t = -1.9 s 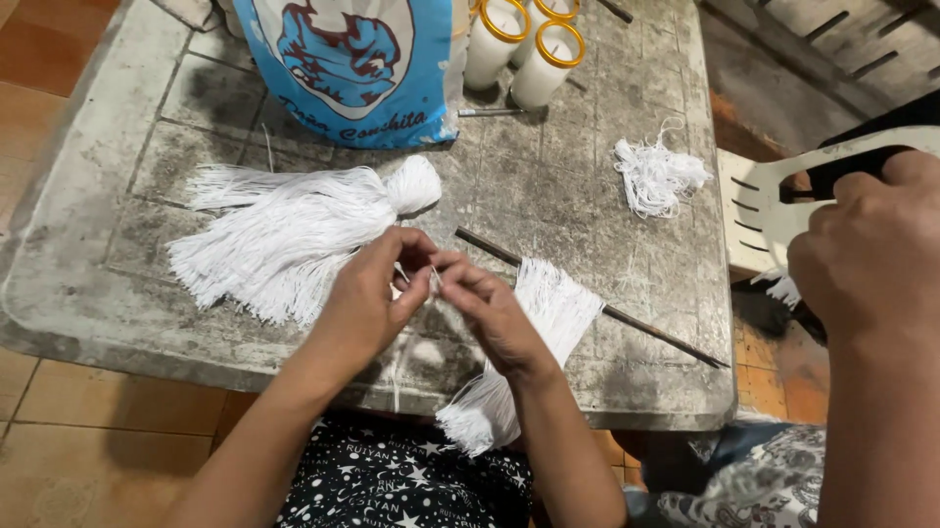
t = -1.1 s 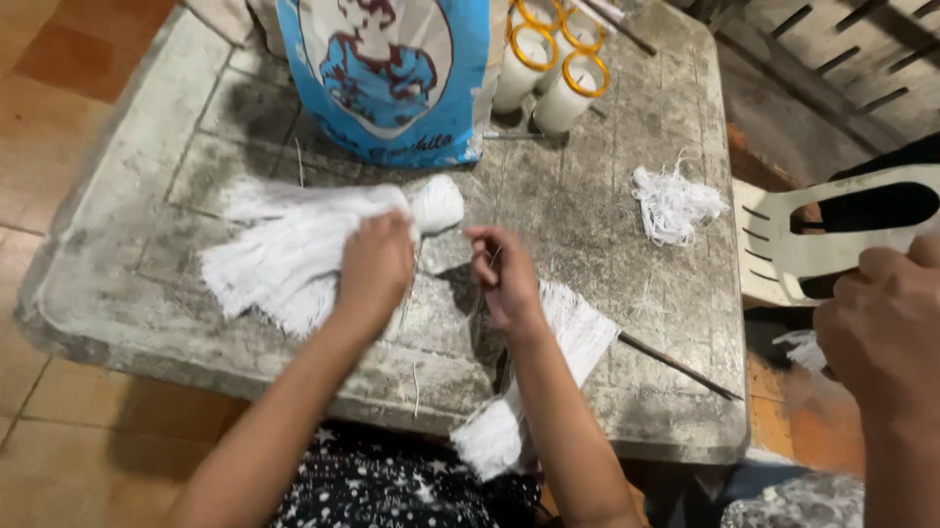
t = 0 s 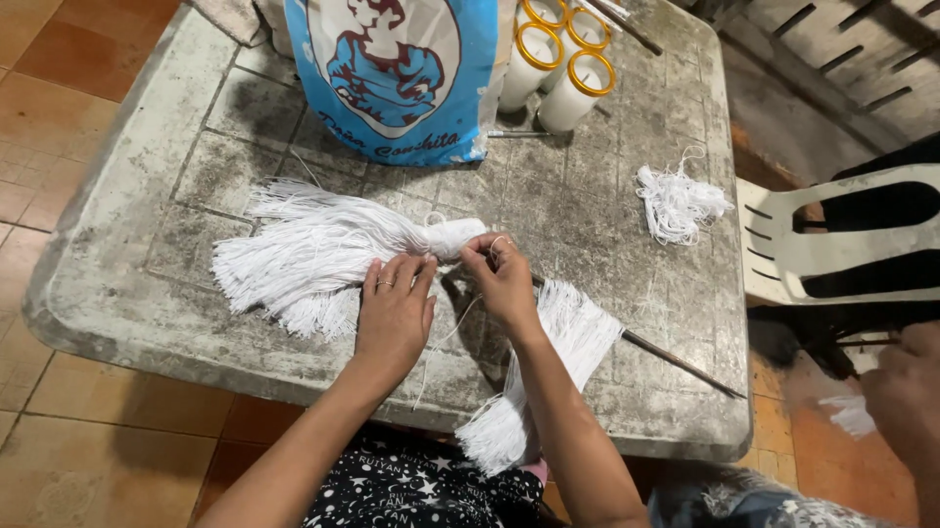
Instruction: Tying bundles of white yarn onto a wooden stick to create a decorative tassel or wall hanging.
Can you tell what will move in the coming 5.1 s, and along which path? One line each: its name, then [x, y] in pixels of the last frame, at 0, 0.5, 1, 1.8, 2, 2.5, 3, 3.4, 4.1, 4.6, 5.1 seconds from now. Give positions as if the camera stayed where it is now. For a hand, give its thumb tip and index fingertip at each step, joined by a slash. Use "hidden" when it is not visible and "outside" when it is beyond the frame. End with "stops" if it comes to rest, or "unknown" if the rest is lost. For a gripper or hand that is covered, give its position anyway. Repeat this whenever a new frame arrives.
large tied bundle of white yarn: [335, 249] [334, 255] [327, 230] [351, 232] stops
thin bunch of white yarn strands: [464, 315] [458, 326] [636, 437] [499, 299] [488, 294] [496, 292] [492, 298] [475, 316] [525, 294] [513, 304] [479, 311]
left hand: [432, 300]/[433, 263] [433, 307]/[433, 271] [406, 225]/[416, 190] [407, 318]/[414, 297] [356, 300]/[368, 282] [405, 296]/[395, 284] [395, 312]/[386, 307] [439, 322]/[426, 315] [447, 317]/[455, 318] [454, 306]/[464, 300] [472, 316]/[481, 306]
right hand: [459, 256]/[465, 255] [432, 249]/[445, 246] [638, 445]/[641, 454] [591, 287]/[599, 300] [593, 288]/[600, 298] [596, 290]/[587, 284] [595, 283]/[588, 285] [478, 334]/[493, 306] [634, 287]/[629, 289] [597, 304]/[586, 303] [480, 321]/[483, 313]

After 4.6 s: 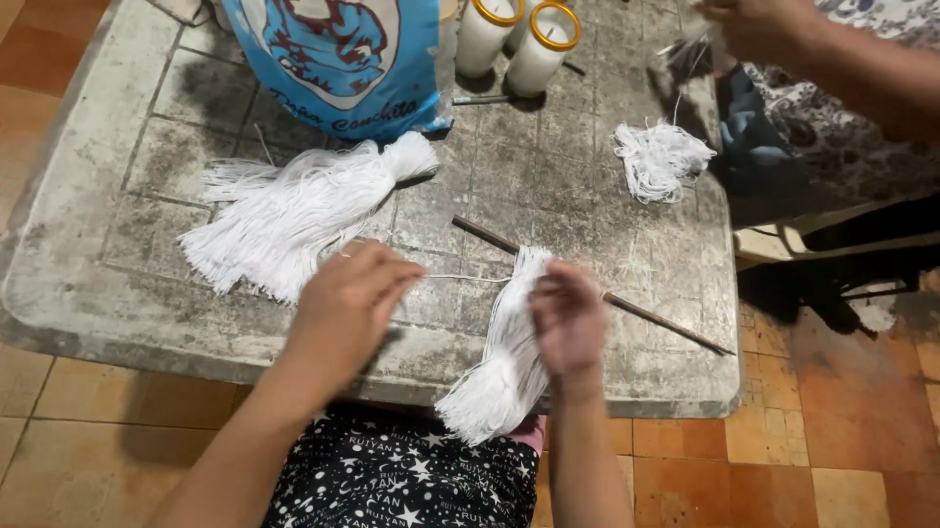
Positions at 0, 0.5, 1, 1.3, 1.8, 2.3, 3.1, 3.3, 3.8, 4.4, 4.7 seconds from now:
thin bunch of white yarn strands: [473, 277] [426, 285] [436, 318] [437, 321] [482, 299] [474, 303] [485, 300] [475, 298] [452, 300] [450, 288] [456, 296]
left hand: [407, 283]/[419, 276] [417, 291]/[425, 279] [438, 311]/[445, 306] [458, 307]/[461, 298] [480, 313]/[473, 313] [462, 297]/[458, 303] [468, 302]/[474, 303] [468, 303]/[467, 300] [429, 287]/[429, 272] [410, 279]/[402, 260] [446, 292]/[454, 276]
right hand: [564, 272]/[552, 271] [432, 296]/[434, 288] [450, 317]/[453, 313] [460, 308]/[463, 300] [473, 285]/[473, 286] [477, 303]/[495, 284] [487, 293]/[512, 275] [482, 288]/[504, 275] [470, 291]/[460, 299] [478, 294]/[467, 290] [447, 314]/[455, 294]

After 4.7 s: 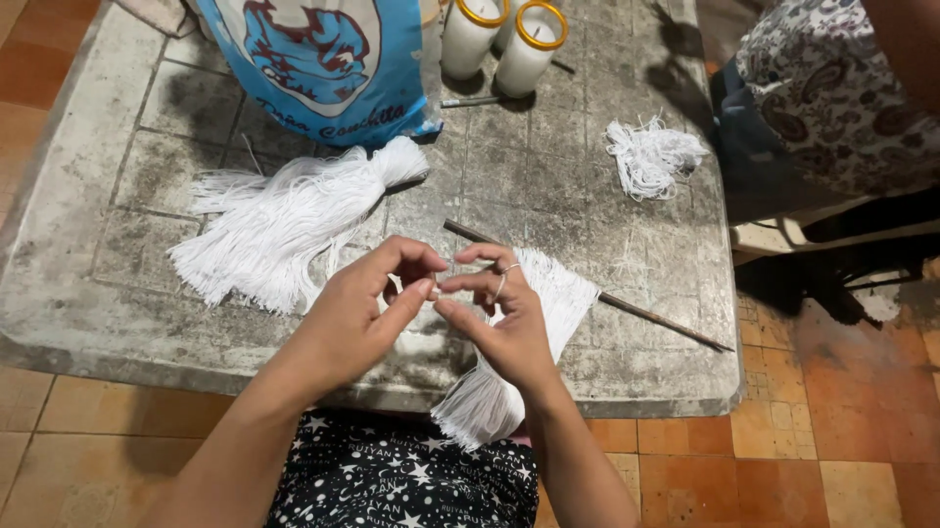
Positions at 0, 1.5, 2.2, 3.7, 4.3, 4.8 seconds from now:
thin bunch of white yarn strands: [442, 286] [446, 300] [442, 295] [446, 297] [443, 301] [449, 307]
left hand: [431, 282]/[440, 266] [444, 300]/[446, 296] [432, 288]/[432, 294] [427, 285]/[427, 278] [413, 295]/[428, 245] [447, 301]/[454, 313]
right hand: [435, 305]/[442, 286] [450, 283]/[451, 281] [438, 282]/[439, 278] [426, 317]/[447, 259] [456, 282]/[459, 291] [464, 276]/[453, 293]

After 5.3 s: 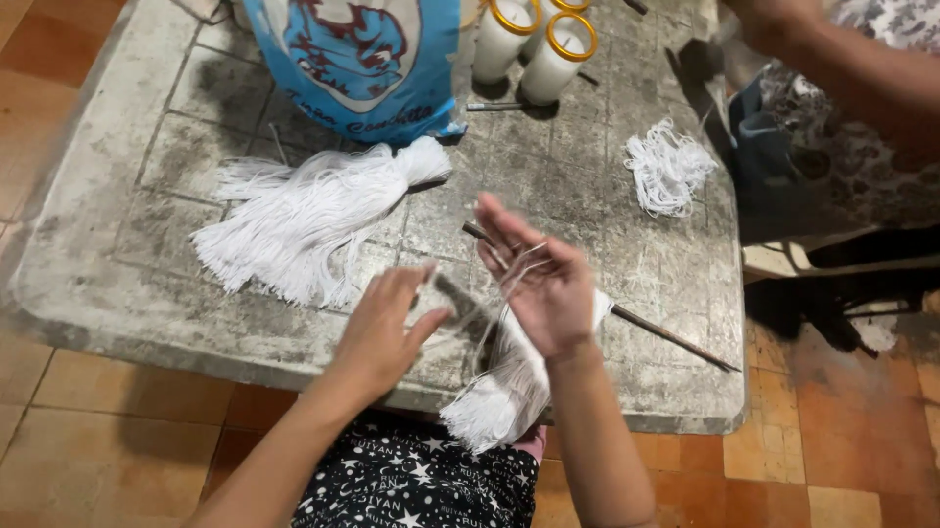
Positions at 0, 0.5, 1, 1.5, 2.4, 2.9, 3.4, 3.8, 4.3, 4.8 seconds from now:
thin bunch of white yarn strands: [499, 286] [499, 264] [481, 283] [477, 294] [477, 289] [471, 290] [522, 332] [503, 266] [528, 293] [528, 283]
left hand: [447, 308]/[436, 277] [425, 313]/[424, 343] [422, 275]/[416, 242] [426, 286]/[416, 248] [423, 282]/[418, 251] [429, 239]/[434, 216] [432, 188]/[443, 171] [452, 289]/[475, 265] [355, 276]/[359, 262] [467, 276]/[457, 276]
right hand: [549, 238]/[500, 211] [590, 180]/[576, 162] [526, 170]/[515, 164] [440, 218]/[443, 209] [448, 216]/[452, 215] [465, 236]/[468, 235] [526, 341]/[535, 351] [538, 256]/[551, 243] [592, 284]/[608, 276] [589, 280]/[602, 271]

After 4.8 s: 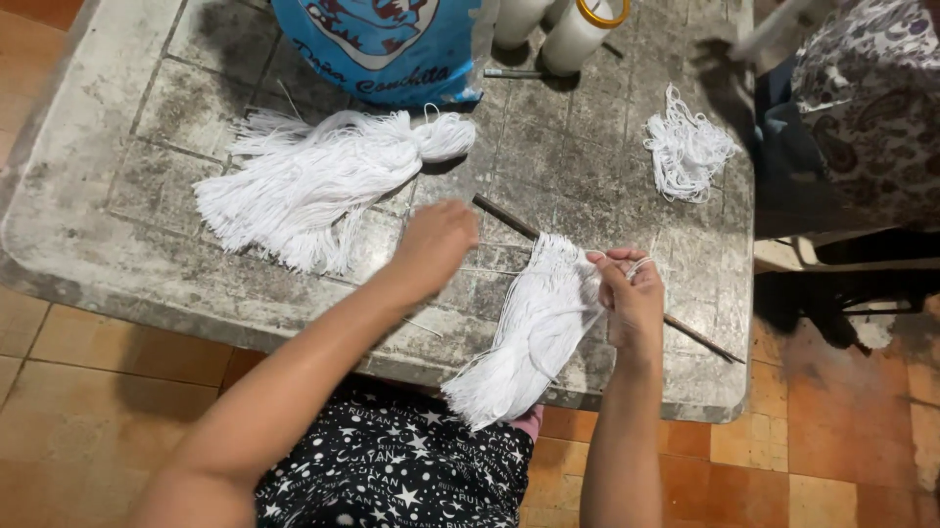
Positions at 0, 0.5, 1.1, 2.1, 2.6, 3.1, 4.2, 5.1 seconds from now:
thin bunch of white yarn strands: [536, 261] [513, 266] [493, 267] [472, 275] [488, 270] [471, 269] [471, 259] [471, 286]
left hand: [473, 251]/[462, 251] [423, 323]/[407, 323] [423, 344]/[413, 334] [430, 253]/[456, 242] [477, 264]/[477, 268] [449, 247]/[468, 227] [457, 262]/[455, 257] [487, 272]/[491, 263]
right hand: [599, 262]/[614, 253] [599, 259]/[617, 253] [547, 270]/[545, 261] [457, 298]/[462, 286] [469, 282]/[472, 275] [459, 285]/[466, 280] [449, 281]/[454, 268] [490, 280]/[497, 271]

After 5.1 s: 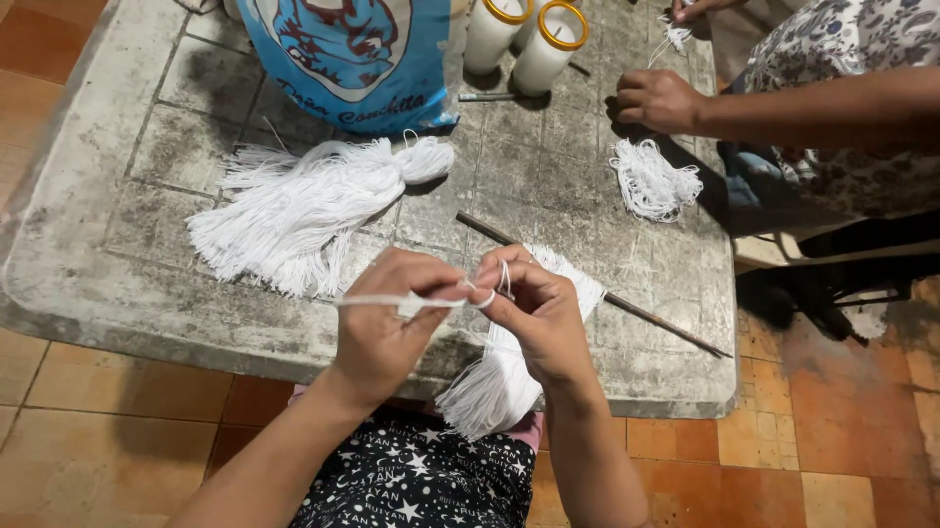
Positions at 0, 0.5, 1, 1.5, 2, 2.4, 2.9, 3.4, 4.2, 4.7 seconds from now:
thin bunch of white yarn strands: [448, 299] [472, 292] [470, 283] [469, 284] [457, 292] [475, 288] [465, 286] [477, 279] [453, 283] [470, 290]
left hand: [460, 285]/[464, 276] [462, 273]/[462, 278] [480, 298]/[461, 283] [453, 284]/[453, 285] [428, 270]/[414, 253] [450, 298]/[451, 273] [453, 287]/[463, 271] [466, 294]/[455, 291] [465, 304]/[448, 272] [382, 338]/[372, 355]
right hand: [467, 293]/[474, 284] [467, 297]/[477, 291] [469, 289]/[477, 284] [479, 278]/[475, 287] [474, 287]/[473, 297] [484, 269]/[457, 264] [457, 296]/[461, 309] [506, 241]/[455, 234] [471, 252]/[419, 236] [552, 166]/[532, 163]

